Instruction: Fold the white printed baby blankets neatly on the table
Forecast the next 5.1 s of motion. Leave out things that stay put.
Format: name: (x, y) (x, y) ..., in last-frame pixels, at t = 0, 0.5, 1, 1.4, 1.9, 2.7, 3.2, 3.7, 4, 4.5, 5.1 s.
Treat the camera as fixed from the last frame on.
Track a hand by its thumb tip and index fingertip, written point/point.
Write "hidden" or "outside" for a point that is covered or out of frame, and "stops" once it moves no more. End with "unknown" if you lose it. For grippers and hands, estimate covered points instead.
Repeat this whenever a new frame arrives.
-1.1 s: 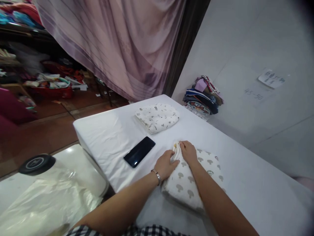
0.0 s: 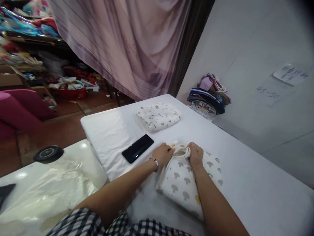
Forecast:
left hand: (174, 149)/(172, 154) (178, 149)/(176, 149) (180, 154)/(182, 153) (181, 155)/(182, 152) (189, 161)/(186, 146) (179, 158)/(185, 156) (182, 156)/(186, 153) (180, 151)/(181, 146) (179, 151)/(179, 151) (180, 151)/(182, 151) (181, 148)/(180, 149)
right hand: (192, 144)/(189, 152) (190, 142)/(187, 149) (193, 144)/(189, 147) (194, 145)/(190, 151) (193, 143)/(188, 148) (193, 146)/(188, 151) (188, 154)/(185, 145) (190, 161)/(185, 158) (190, 157)/(183, 152) (189, 158)/(182, 154) (188, 154)/(182, 147)

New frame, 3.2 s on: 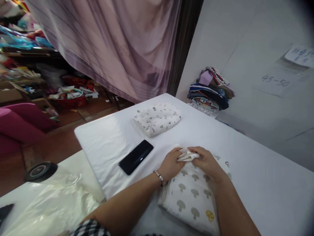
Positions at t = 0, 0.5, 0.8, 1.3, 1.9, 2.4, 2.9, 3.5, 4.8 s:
white blanket with gray prints: (195, 189) (195, 190) (195, 188) (194, 188) (195, 183) (193, 186) (201, 182) (201, 185) (206, 200)
left hand: (185, 161)/(189, 158) (182, 156)/(183, 150) (181, 156)/(182, 156) (183, 156)/(184, 156) (183, 152)/(182, 153) (182, 151)/(181, 150) (179, 151)/(175, 145) (184, 157)/(177, 145) (164, 215)/(181, 222)
right hand: (191, 159)/(187, 149) (194, 167)/(188, 165) (193, 162)/(185, 157) (193, 163)/(185, 160) (191, 159)/(184, 152) (189, 154)/(189, 143) (225, 169)/(231, 163) (226, 168)/(221, 160) outside

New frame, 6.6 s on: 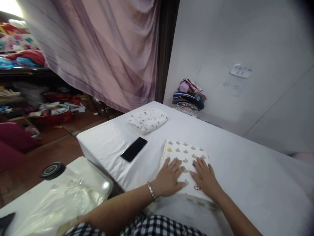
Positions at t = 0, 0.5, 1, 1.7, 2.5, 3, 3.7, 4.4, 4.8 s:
left hand: (185, 186)/(185, 168) (186, 187)/(186, 168) (183, 158)/(178, 146) (183, 163)/(179, 150) (181, 189)/(181, 169) (181, 189)/(181, 170) (162, 180)/(162, 171) (163, 181)/(164, 172) (164, 174)/(162, 175)
right hand: (191, 172)/(193, 160) (191, 157)/(195, 149) (192, 157)/(195, 150) (198, 178)/(200, 167) (191, 157)/(193, 145) unknown

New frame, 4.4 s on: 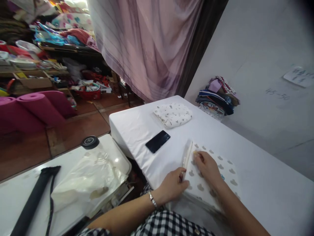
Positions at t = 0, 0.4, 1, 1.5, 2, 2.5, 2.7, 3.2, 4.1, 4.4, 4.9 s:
white blanket with gray prints: (209, 176) (209, 173) (208, 172) (207, 173) (207, 172) (209, 171) (210, 174) (212, 174) (214, 176) (215, 177) (217, 180)
left hand: (187, 183)/(188, 173) (189, 176)/(186, 175) (187, 176)/(184, 175) (187, 176)/(184, 175) (186, 176)/(184, 175) (186, 173)/(183, 173) (187, 172)/(184, 170) (188, 172)/(183, 161) (198, 170)/(185, 157) (196, 170)/(182, 156) (199, 198)/(195, 168)
right hand: (195, 155)/(195, 156) (191, 156)/(195, 161) (189, 155)/(191, 159) (193, 148)/(194, 152) (193, 150)/(191, 149) (187, 158)/(188, 148) (197, 167)/(197, 155) (252, 208)/(249, 197) (244, 202)/(248, 193) (252, 213)/(253, 200) (243, 221)/(240, 202)

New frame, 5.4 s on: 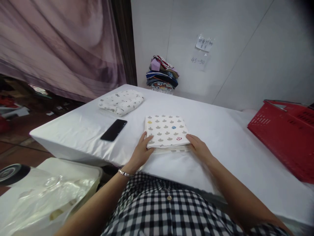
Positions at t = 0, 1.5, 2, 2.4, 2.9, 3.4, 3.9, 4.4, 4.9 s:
left hand: (153, 148)/(153, 137) (157, 146)/(151, 135) (162, 142)/(157, 133) unknown
right hand: (192, 144)/(185, 136) (193, 147)/(189, 137) (191, 147)/(188, 135) (166, 124)/(169, 117) unknown

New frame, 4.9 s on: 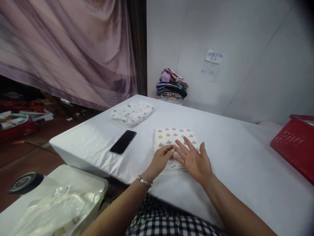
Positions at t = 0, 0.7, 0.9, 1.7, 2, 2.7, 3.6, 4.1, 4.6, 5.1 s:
white blanket with gray prints: (177, 147) (177, 147) (177, 147) (177, 147) (177, 147) (180, 149) (180, 149) (182, 150) stops
left hand: (174, 149)/(176, 147) (172, 150)/(173, 152) (172, 151)/(173, 151) (173, 159)/(174, 158) (173, 162)/(176, 161) (159, 151)/(152, 145) (161, 149)/(153, 142) (161, 147)/(155, 144) (160, 149)/(153, 144) (157, 158)/(155, 144)
right hand: (204, 142)/(184, 136) (194, 142)/(179, 139) (191, 143)/(178, 139) (186, 153)/(186, 145) (186, 153)/(186, 146) (198, 145)/(201, 141) (198, 144)/(201, 140) (198, 144)/(201, 139) (200, 144)/(200, 139) (199, 151)/(197, 141)

